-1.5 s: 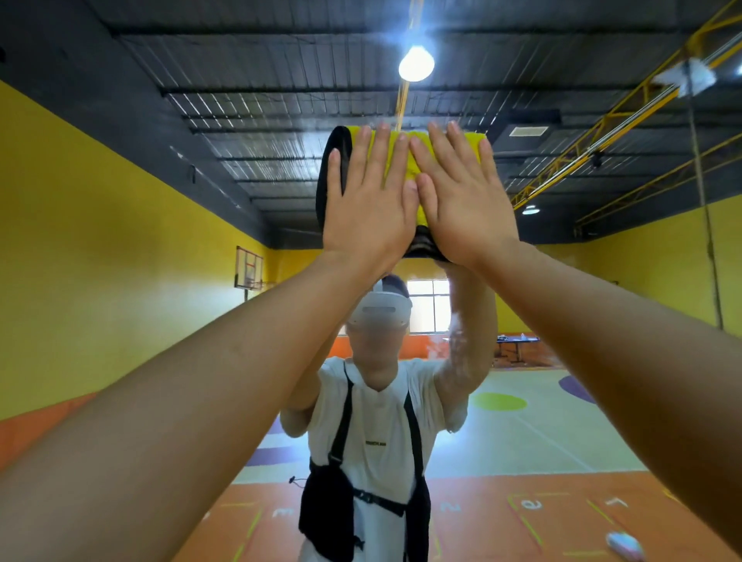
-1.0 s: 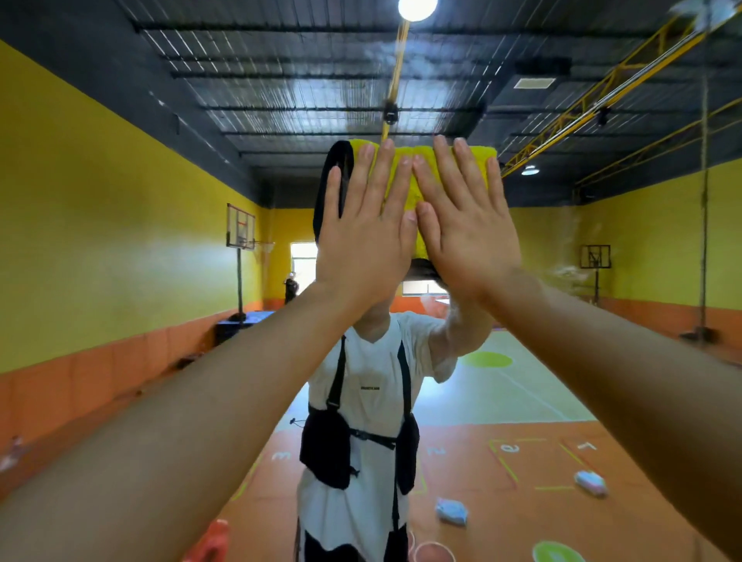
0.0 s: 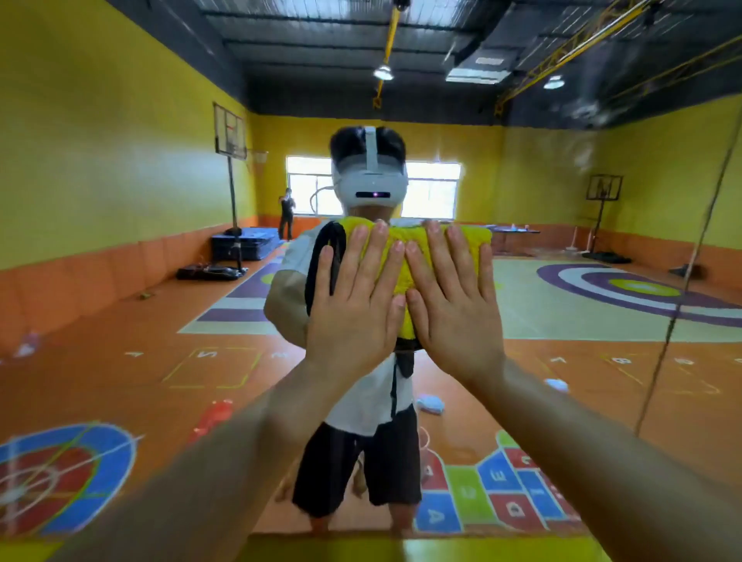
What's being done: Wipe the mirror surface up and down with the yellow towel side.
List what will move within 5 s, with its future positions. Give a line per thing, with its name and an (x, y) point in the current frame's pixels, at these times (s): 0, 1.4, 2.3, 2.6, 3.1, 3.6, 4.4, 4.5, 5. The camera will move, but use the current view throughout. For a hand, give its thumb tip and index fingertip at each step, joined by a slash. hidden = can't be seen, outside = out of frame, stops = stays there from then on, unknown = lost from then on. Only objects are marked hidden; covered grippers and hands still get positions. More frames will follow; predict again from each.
yellow towel with black trim: (401, 282) outside (457, 512) (472, 405) (509, 187) outside outside outside outside
left hand: (399, 296)/(395, 246) outside (452, 537)/(442, 486) (463, 420)/(456, 366) (489, 194)/(497, 136) outside outside outside outside
right hand: (414, 292)/(415, 246) outside (505, 511)/(466, 489) (524, 402)/(484, 375) (561, 205)/(523, 149) outside outside outside outside

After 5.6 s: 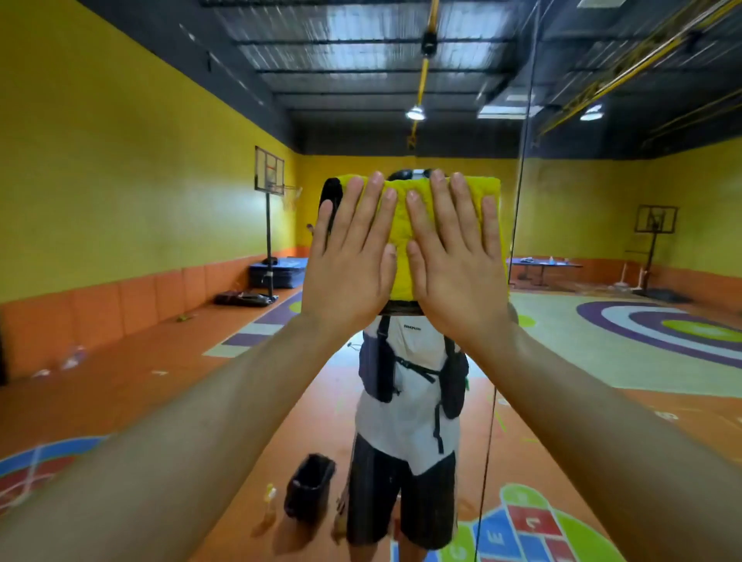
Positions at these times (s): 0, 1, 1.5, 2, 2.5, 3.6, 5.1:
yellow towel with black trim: (408, 241) outside outside outside outside outside (682, 9)
left hand: (385, 248)/(381, 196) outside outside outside outside outside outside
right hand: (416, 243)/(422, 194) outside outside outside outside (597, 7)/outside outside

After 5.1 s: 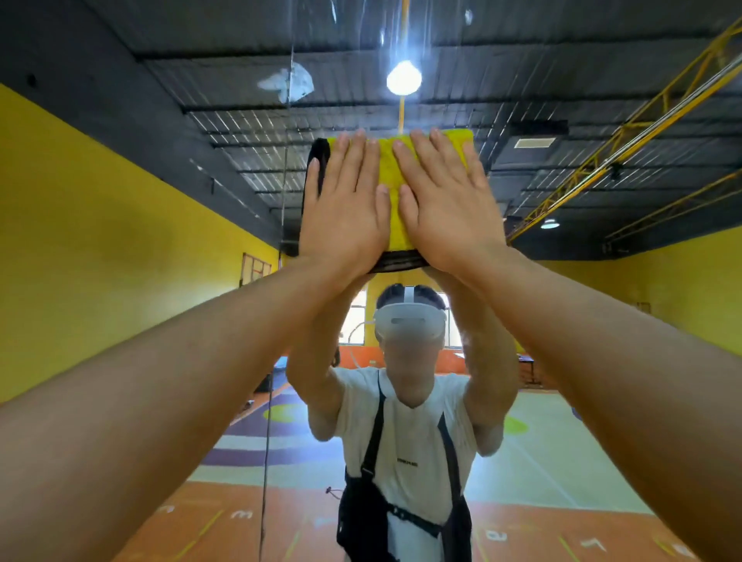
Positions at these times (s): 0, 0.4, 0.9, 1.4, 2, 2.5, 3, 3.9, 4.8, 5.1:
yellow towel with black trim: (394, 199) (405, 265) (387, 455) outside outside outside outside (510, 517) (513, 194) (526, 196)
left hand: (378, 184)/(367, 140) (382, 261)/(377, 209) (371, 461)/(360, 401) outside outside outside outside (508, 537)/(478, 451) (486, 182)/(476, 141) (518, 177)/(495, 134)
right hand: (408, 185)/(406, 140) (416, 258)/(418, 210) (395, 457)/(402, 402) outside outside outside outside (580, 518)/(519, 457) (516, 150)/(518, 132) (539, 171)/(534, 135)

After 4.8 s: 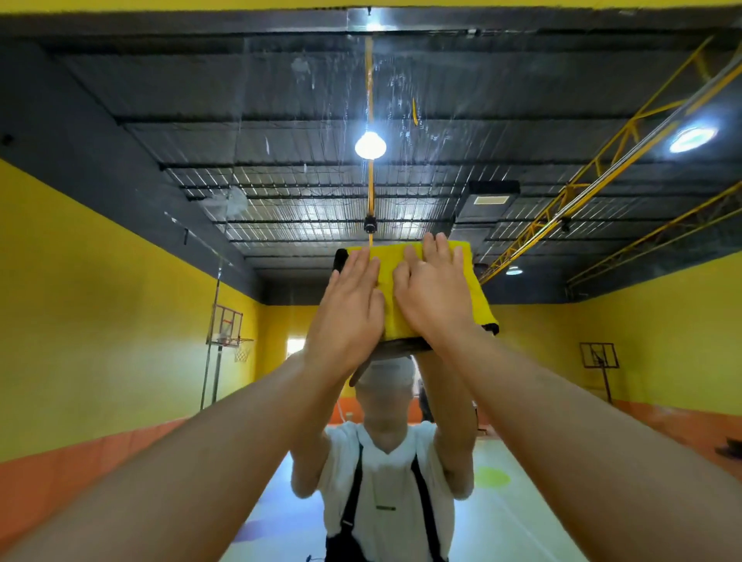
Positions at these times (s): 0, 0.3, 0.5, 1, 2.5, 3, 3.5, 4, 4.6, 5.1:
yellow towel with black trim: (406, 295) (417, 296) (463, 295) (508, 348) outside outside outside outside outside outside
left hand: (378, 291)/(376, 254) (406, 285)/(390, 248) (454, 284)/(439, 246) (488, 346)/(478, 302) outside outside outside outside outside outside/(620, 514)
right hand: (404, 263)/(412, 244) (424, 278)/(423, 247) (474, 282)/(470, 248) (518, 336)/(516, 297) outside outside outside outside outside outside/(671, 521)

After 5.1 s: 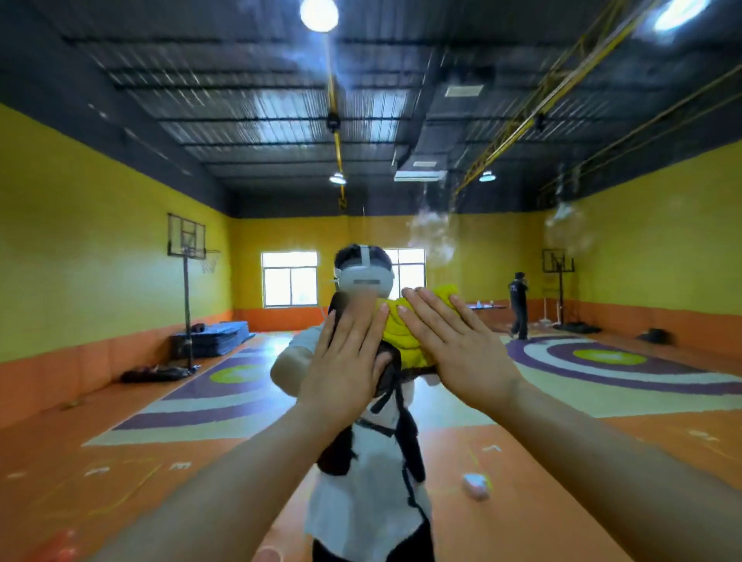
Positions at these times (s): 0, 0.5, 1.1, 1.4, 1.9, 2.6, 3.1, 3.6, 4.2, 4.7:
yellow towel with black trim: (397, 337) (404, 79) (407, 106) (406, 108) (435, 112) (469, 110) (474, 162) (486, 237) (494, 419) outside
left hand: (384, 337)/(378, 293) (389, 83)/(389, 31) (324, 84)/(339, 59) (336, 112)/(340, 80) (420, 72)/(396, 49) (463, 90)/(450, 56) (466, 146)/(457, 116) (476, 225)/(466, 195) (484, 418)/(471, 382) outside
right hand: (440, 334)/(409, 291) (436, 112)/(420, 32) (363, 87)/(390, 48) (351, 111)/(357, 69) (435, 99)/(411, 70) (482, 95)/(480, 58) (490, 149)/(488, 114) (498, 231)/(498, 196) (494, 425)/(497, 386) outside

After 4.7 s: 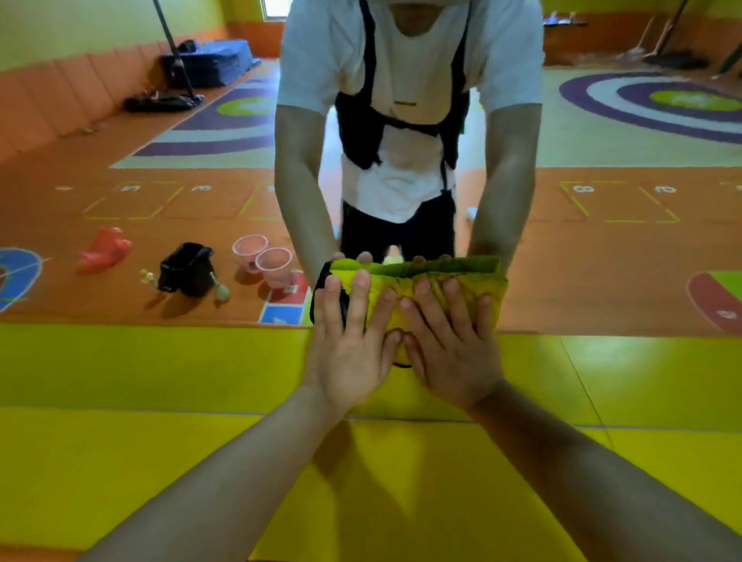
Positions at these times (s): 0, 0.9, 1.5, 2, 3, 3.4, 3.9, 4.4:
yellow towel with black trim: (408, 315) (445, 422) (525, 231) hidden hidden hidden hidden hidden
left hand: (399, 327)/(380, 279) (437, 453)/(427, 407) (513, 271)/(490, 187) unknown
right hand: (403, 335)/(407, 293) (470, 426)/(444, 415) (580, 230)/(531, 189) unknown

